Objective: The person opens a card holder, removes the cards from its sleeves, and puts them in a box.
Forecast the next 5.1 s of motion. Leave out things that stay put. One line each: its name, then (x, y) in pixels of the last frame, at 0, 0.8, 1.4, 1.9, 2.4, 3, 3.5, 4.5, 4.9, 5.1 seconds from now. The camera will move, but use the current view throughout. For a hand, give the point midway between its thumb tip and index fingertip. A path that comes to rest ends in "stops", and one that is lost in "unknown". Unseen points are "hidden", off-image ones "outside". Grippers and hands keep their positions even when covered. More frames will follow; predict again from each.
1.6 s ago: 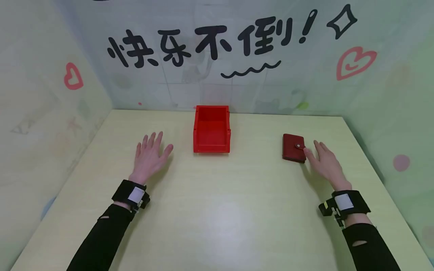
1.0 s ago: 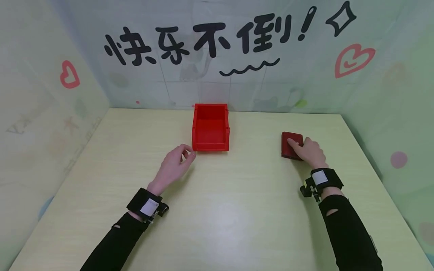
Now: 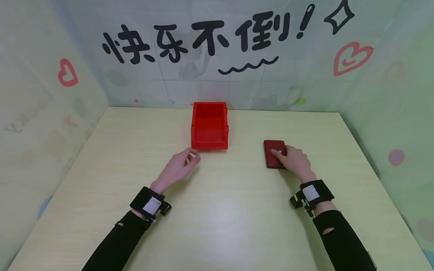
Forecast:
dark red card holder: (275, 154) (250, 173) (234, 179) stops
left hand: (197, 157) (216, 166) (225, 171) (226, 170) (227, 170) (226, 170) (226, 170) (229, 174) (234, 174) (235, 175)
right hand: (273, 152) (250, 171) (233, 176) (232, 177) (232, 177) (244, 174) (251, 173) (239, 169) stops

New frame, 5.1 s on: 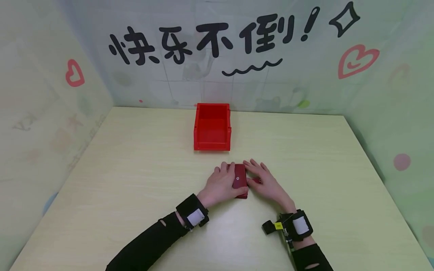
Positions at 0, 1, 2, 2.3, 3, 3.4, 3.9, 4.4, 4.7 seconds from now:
dark red card holder: (237, 181) (237, 180) (233, 181) (233, 181) (225, 180) stops
left hand: (237, 176) (237, 176) (229, 173) (221, 170) (210, 168) (206, 165) (212, 168) (222, 169) (222, 171)

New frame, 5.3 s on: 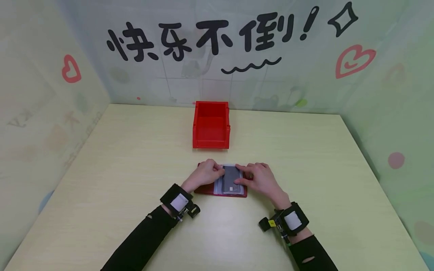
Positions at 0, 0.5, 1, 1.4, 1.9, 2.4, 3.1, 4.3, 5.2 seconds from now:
plain black chip card: (232, 179) (232, 179) (230, 179) (228, 178) (225, 178) (218, 177) (211, 168) (213, 129) (216, 131)
left hand: (220, 174) (220, 174) (220, 173) (222, 174) (219, 172) (215, 170) (208, 161) (207, 123) (211, 128)

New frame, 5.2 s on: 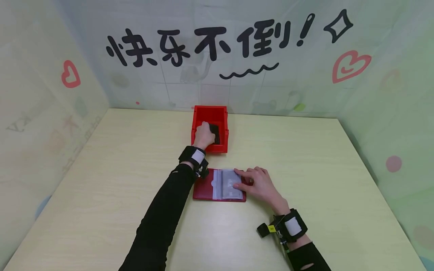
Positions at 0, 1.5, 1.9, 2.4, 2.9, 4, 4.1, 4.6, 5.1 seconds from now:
left hand: (209, 132) (211, 135) (217, 138) (222, 175) (223, 177) (211, 167) (210, 166) (209, 171) (207, 170)

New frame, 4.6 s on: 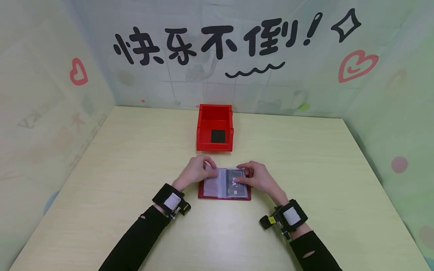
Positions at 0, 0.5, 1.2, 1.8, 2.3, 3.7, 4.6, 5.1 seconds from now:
black VIP card: (236, 183) (236, 183) (236, 183) (236, 183) (236, 184) (230, 182) (217, 177) (214, 168)
left hand: (214, 170) (212, 168) (213, 169) (222, 173) (223, 173) (222, 178) (215, 169) (211, 158)

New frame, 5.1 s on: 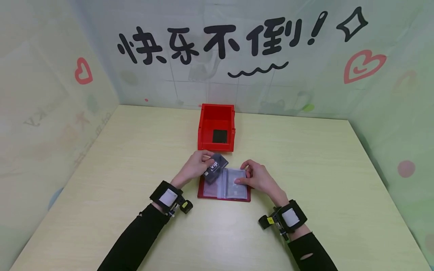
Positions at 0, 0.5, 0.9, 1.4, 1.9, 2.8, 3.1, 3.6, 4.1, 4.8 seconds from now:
black VIP card: (215, 168) (218, 146) (221, 132) (221, 131) (224, 135) (225, 134) (225, 134) (220, 137) stops
left hand: (212, 158) (212, 138) (214, 125) (214, 123) (219, 130) (221, 138) (221, 138) (221, 148) (223, 178) (223, 177)

